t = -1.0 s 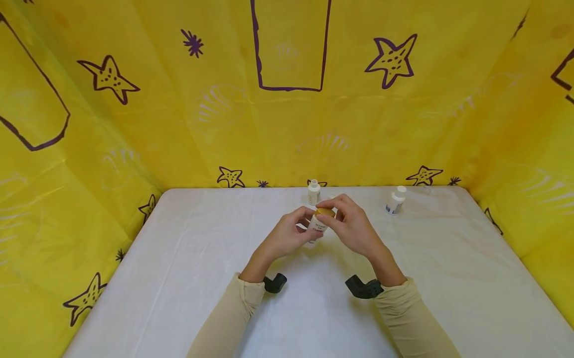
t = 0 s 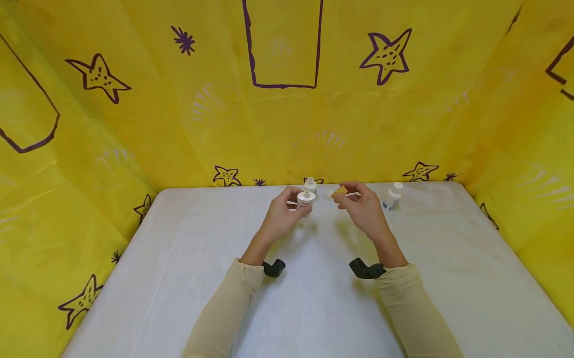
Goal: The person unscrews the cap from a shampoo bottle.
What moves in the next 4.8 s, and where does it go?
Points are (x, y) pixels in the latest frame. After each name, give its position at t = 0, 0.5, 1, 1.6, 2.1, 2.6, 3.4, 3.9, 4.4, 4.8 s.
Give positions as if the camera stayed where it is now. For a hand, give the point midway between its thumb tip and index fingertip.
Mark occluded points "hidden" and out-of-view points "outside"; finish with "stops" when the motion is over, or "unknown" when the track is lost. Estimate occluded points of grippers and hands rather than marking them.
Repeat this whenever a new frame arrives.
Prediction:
orange oval cap: (339, 193) (332, 197) (328, 205) (328, 209) stops
left hand: (306, 201) (307, 197) (307, 199) (308, 200) (307, 201) (318, 183) (375, 184) (383, 194) (390, 196) (394, 199)
right hand: (333, 191) (331, 197) (328, 207) (328, 212) (337, 209) (368, 198) (413, 187) (406, 185) (400, 181) (395, 187)

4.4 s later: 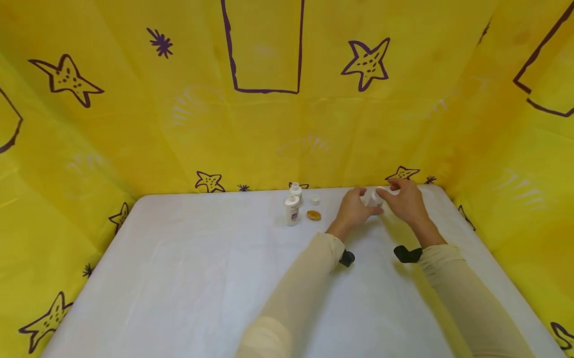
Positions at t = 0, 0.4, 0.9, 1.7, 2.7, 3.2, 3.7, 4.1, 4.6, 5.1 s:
round white bottle with blue label: (375, 202) (375, 202) (372, 201) (356, 199) (325, 205) (309, 212) (308, 216) (311, 218) stops
white round screw cap: (380, 190) (381, 191) (378, 191) (364, 189) (333, 191) (315, 199) (313, 203) (316, 205) (315, 204) (320, 207)
left hand: (373, 200) (376, 203) (373, 202) (360, 204) (328, 211) (313, 222) (314, 225) (319, 226) (318, 225) (323, 228)
right hand: (382, 185) (377, 191) (376, 191) (360, 188) (324, 191) (306, 198) (304, 203) (308, 205) (309, 205) (312, 210)

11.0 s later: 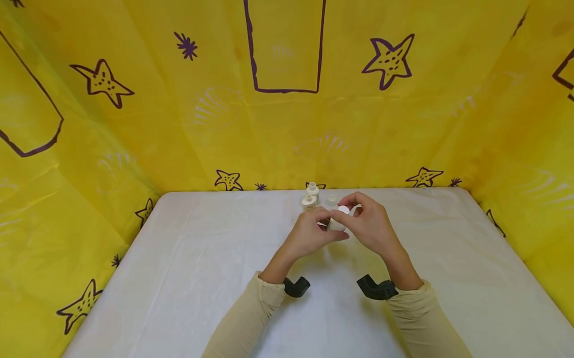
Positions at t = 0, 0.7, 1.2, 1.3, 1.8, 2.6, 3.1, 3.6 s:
round white bottle with blue label: (337, 223) (335, 222) (339, 217) (342, 212) (355, 199) (362, 196) stops
white round screw cap: (343, 210) (344, 201) (358, 190) (360, 191) (380, 180) (382, 198) (378, 202) (376, 207)
left hand: (343, 232) (342, 229) (347, 222) (350, 217) (362, 202) (365, 196) (362, 199) (361, 200)
right hand: (334, 212) (336, 200) (352, 189) (355, 189) (377, 176) (379, 199) (375, 205) (373, 210)

